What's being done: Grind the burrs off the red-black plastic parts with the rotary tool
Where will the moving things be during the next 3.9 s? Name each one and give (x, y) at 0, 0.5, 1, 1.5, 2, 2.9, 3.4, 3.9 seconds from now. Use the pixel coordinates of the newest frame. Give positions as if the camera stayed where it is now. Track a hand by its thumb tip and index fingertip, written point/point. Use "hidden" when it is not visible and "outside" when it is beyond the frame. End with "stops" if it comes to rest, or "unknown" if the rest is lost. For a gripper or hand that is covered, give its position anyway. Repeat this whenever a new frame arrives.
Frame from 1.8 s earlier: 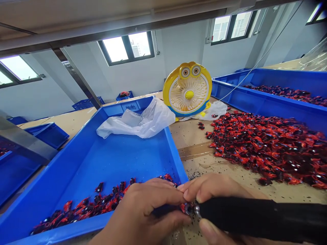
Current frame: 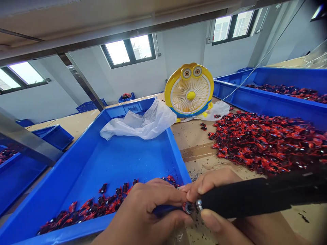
black rotary tool: (261, 195) (285, 203) (286, 211) (278, 217) (277, 198) (291, 193) (293, 206) (285, 195)
left hand: (191, 219)/(202, 215) (194, 222)/(197, 206) (199, 223)/(201, 213) (200, 224)/(203, 210) (201, 221)/(208, 214) (198, 223)/(202, 216) (193, 219)/(202, 213) (200, 219)/(204, 215)
right hand: (198, 212)/(197, 196) (214, 206)/(200, 185) (209, 212)/(215, 202) (212, 214)/(208, 206) (210, 211)/(205, 195) (204, 215)/(197, 201) (204, 219)/(204, 203) (213, 208)/(207, 197)

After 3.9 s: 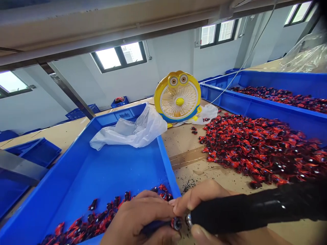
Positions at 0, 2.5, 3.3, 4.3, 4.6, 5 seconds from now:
black rotary tool: (255, 210) (261, 220) (257, 219) (261, 204) (262, 211) (259, 214)
left hand: (188, 235)/(192, 230) (187, 237)/(187, 230) (183, 236)/(185, 231) (179, 230)/(186, 225) (182, 237)/(188, 229) (182, 234)/(188, 230)
right hand: (195, 227)/(190, 215) (193, 227)/(194, 221) (192, 225)/(190, 220) (198, 220)/(196, 218) (198, 223)/(199, 215) (192, 234)/(189, 221)

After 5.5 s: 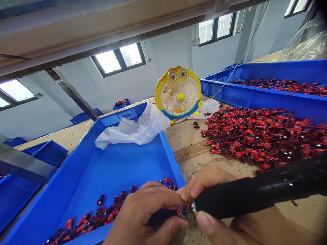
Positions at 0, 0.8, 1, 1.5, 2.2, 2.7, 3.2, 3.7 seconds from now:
black rotary tool: (260, 191) (272, 188) (271, 194) (260, 201) (262, 196) (269, 195) (284, 194) (269, 200)
left hand: (180, 216)/(193, 210) (191, 217)/(191, 209) (190, 215)/(190, 210) (182, 217)/(194, 208) (183, 217)/(195, 209) (191, 224)/(194, 212) (190, 222)/(192, 212) (193, 230)/(184, 216)
right hand: (199, 215)/(193, 202) (188, 210)/(195, 182) (183, 205)/(190, 177) (195, 212)/(188, 201) (195, 219)/(188, 203) (203, 202)/(203, 190) (204, 224)/(210, 188) (219, 204)/(213, 198)

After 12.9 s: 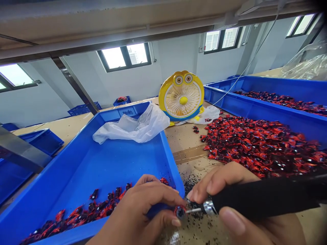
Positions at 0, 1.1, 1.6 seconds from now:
left hand: (180, 216)/(188, 212) (185, 223)/(187, 214) (186, 226)/(185, 219)
right hand: (223, 205)/(211, 196) (219, 198)/(207, 193) (198, 209)/(198, 200)

